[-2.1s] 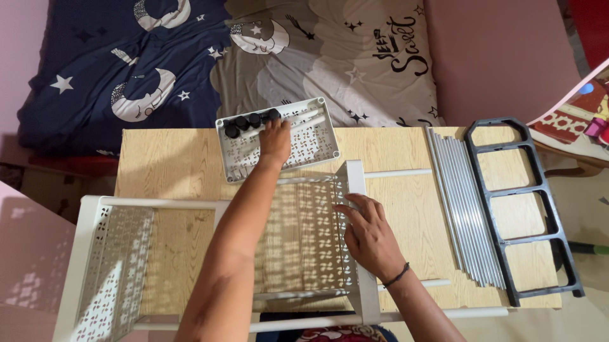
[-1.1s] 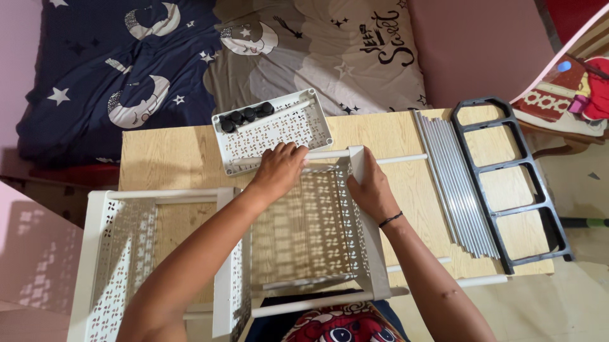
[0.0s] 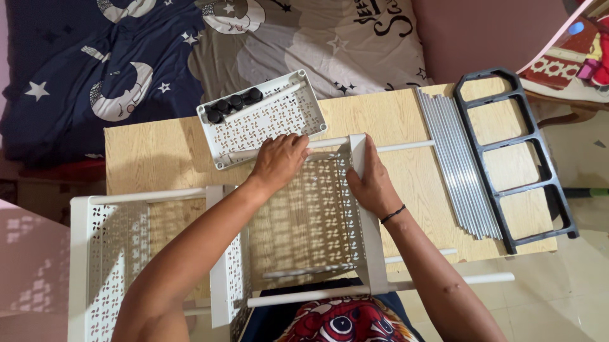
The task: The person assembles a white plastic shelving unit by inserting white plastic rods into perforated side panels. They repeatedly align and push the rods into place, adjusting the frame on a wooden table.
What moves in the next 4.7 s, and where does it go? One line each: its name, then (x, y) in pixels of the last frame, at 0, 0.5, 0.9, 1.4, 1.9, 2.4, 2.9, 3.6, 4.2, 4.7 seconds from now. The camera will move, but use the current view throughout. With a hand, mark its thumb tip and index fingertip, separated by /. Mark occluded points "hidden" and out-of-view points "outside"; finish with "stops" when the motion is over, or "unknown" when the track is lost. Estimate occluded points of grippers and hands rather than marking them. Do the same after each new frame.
left hand: (308, 150)/(303, 143) (317, 148)/(306, 151) (323, 149)/(317, 141) (329, 144)/(316, 144) (336, 145)/(328, 140) (340, 139)/(330, 139) (334, 146)/(330, 136) (340, 143)/(334, 137) (331, 145)/(320, 140) (343, 144)/(317, 152)

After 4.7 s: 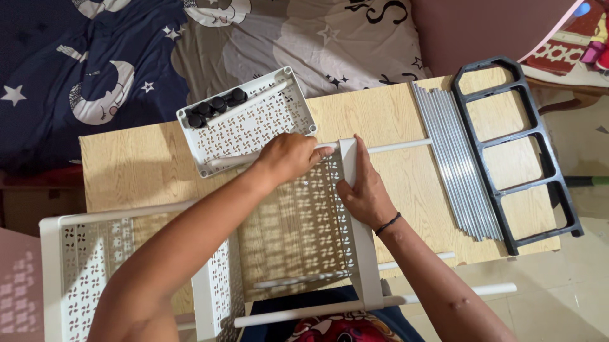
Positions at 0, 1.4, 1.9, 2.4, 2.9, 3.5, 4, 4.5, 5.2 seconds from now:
left hand: (332, 150)/(306, 158) (316, 153)/(301, 159) (321, 154)/(312, 146) (331, 150)/(319, 152) (327, 152)/(316, 145) (316, 149)/(296, 153) (317, 147)/(297, 160) (308, 151)/(302, 145) (311, 154)/(302, 148)

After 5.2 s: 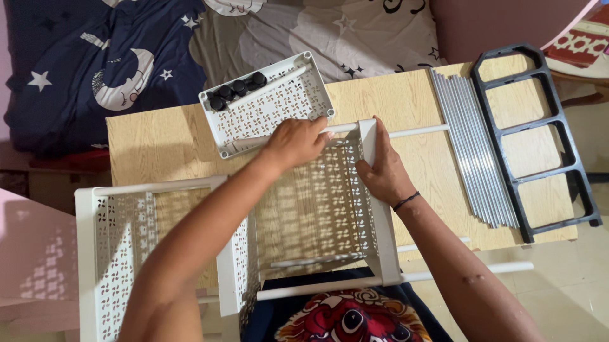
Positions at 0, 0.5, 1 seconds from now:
left hand: (328, 136)/(318, 132) (338, 125)/(330, 127) (340, 125)/(324, 136)

